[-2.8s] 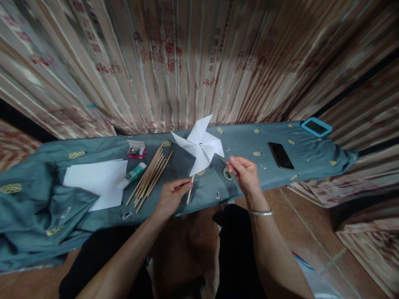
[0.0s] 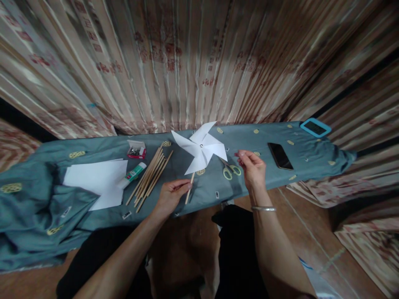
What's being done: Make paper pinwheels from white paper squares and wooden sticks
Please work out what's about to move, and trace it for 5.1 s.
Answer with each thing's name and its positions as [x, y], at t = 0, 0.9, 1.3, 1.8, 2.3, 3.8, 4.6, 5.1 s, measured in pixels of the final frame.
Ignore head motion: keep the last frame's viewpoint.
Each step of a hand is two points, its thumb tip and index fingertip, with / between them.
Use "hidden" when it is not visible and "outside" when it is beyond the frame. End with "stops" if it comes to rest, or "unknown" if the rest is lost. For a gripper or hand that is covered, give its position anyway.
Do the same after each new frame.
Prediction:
right hand: [238, 153]/[239, 153] [220, 160]/[221, 163] [211, 165]/[212, 167] [201, 169]/[202, 172] [195, 172]/[197, 176] [213, 163]/[215, 165] [199, 169]/[203, 175] [198, 170]/[201, 175]

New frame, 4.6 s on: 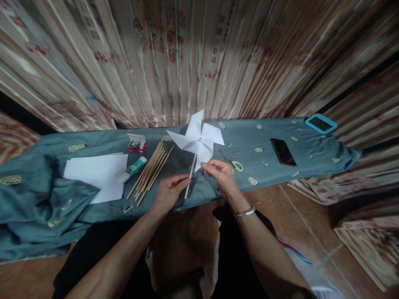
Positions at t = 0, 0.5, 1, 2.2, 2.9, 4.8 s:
white paper pinwheel on a wooden stick: [199, 143] [201, 143] [201, 143] [201, 143] [195, 140] [219, 122]
right hand: [201, 164]/[204, 169] [200, 164]/[203, 170] [197, 166]/[200, 171] [221, 154]/[222, 155] [202, 162]/[203, 166] [213, 147]/[213, 152]

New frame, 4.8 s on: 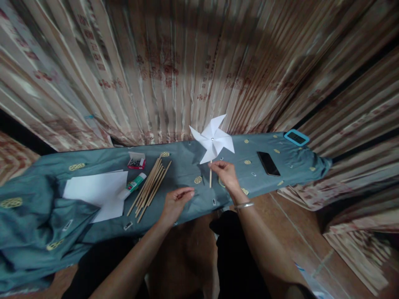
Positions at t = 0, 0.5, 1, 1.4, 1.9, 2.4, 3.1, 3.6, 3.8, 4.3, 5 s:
white paper pinwheel on a wooden stick: [212, 141] [235, 138] [233, 143] stops
white paper square: [100, 192] [100, 192] [100, 192] [100, 192] [99, 193] [99, 196] [101, 196] [114, 205] [122, 209] [183, 189] [189, 170]
left hand: [195, 193]/[195, 190] [189, 197]/[190, 198] [182, 200]/[185, 205] [134, 200]/[140, 196] [111, 220]/[117, 216] [98, 216]/[106, 214] [105, 219]/[106, 222] [108, 231]/[112, 231] [115, 239]/[123, 237] [165, 190]/[165, 191] [172, 182]/[175, 181]
right hand: [208, 162]/[208, 167] [239, 151]/[241, 150] [237, 151]/[241, 155] [215, 162]/[213, 161] [168, 209]/[166, 210] [168, 203]/[167, 205] [168, 202]/[167, 205] [168, 203]/[167, 205] [170, 198]/[167, 198] [199, 178]/[195, 172] [203, 175]/[213, 157]

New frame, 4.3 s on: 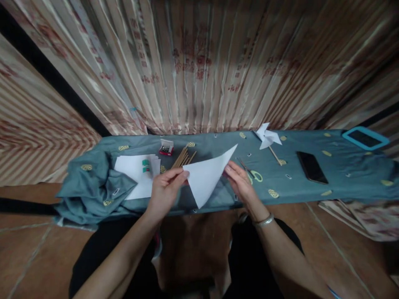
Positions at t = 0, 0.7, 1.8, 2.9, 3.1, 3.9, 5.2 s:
white paper square: [206, 176] [214, 159] [212, 175] [213, 177] [213, 177] [216, 179] [206, 179]
left hand: [190, 173]/[190, 174] [196, 168]/[198, 168] [210, 204]/[218, 191] [212, 212]/[213, 189] [210, 211]/[213, 190] [194, 212]/[202, 196] [207, 191]/[211, 190]
right hand: [224, 168]/[220, 163] [227, 166]/[240, 149] [223, 175]/[224, 168] [215, 184]/[220, 168] [219, 184]/[224, 168] [249, 180]/[245, 171] [222, 195]/[216, 191]

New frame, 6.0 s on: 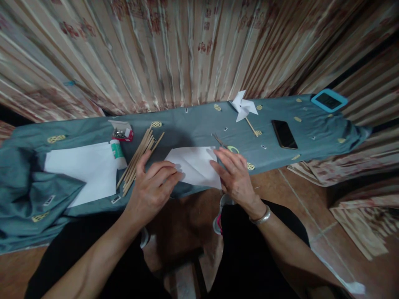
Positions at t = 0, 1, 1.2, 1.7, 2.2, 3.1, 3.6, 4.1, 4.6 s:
white paper square: [195, 164] [178, 168] [176, 168] [171, 167] [172, 167] [173, 166] [176, 168] [175, 171] [175, 166]
left hand: [175, 179]/[183, 177] [165, 184]/[170, 175] [163, 184]/[164, 168] [176, 195]/[183, 178] [178, 196]/[180, 177] [177, 197]/[180, 177] [170, 199]/[175, 181] [144, 216]/[157, 196] [154, 208]/[156, 188]
right hand: [216, 172]/[206, 165] [192, 164]/[192, 167] [186, 160]/[186, 163] [179, 159]/[179, 159] [179, 157]/[179, 159] [177, 169]/[180, 153] [197, 161]/[201, 149] [203, 161]/[200, 150] [206, 156]/[204, 147]

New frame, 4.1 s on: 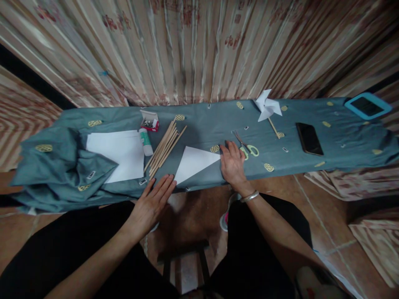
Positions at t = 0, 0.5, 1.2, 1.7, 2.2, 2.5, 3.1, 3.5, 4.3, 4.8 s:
white paper square: [195, 162] [196, 158] [200, 151] [204, 158] [202, 158] [205, 154] [211, 149] [207, 149] [200, 161] [208, 177]
left hand: [165, 199]/[178, 183] [174, 193]/[178, 176] [179, 163]/[178, 160] [183, 169]/[182, 168] [183, 168]/[182, 166] [184, 164]/[183, 157] [188, 159]/[184, 149] [195, 157]/[189, 157] [191, 148]/[187, 149] [208, 160]/[203, 159]
right hand: [222, 156]/[220, 145] [225, 151]/[224, 143] [219, 154]/[219, 154] [224, 159]/[221, 148] [215, 163]/[210, 155] [217, 155]/[217, 143] [222, 150]/[219, 141] [219, 152]/[217, 147] [219, 156]/[214, 158] [246, 154]/[248, 149]

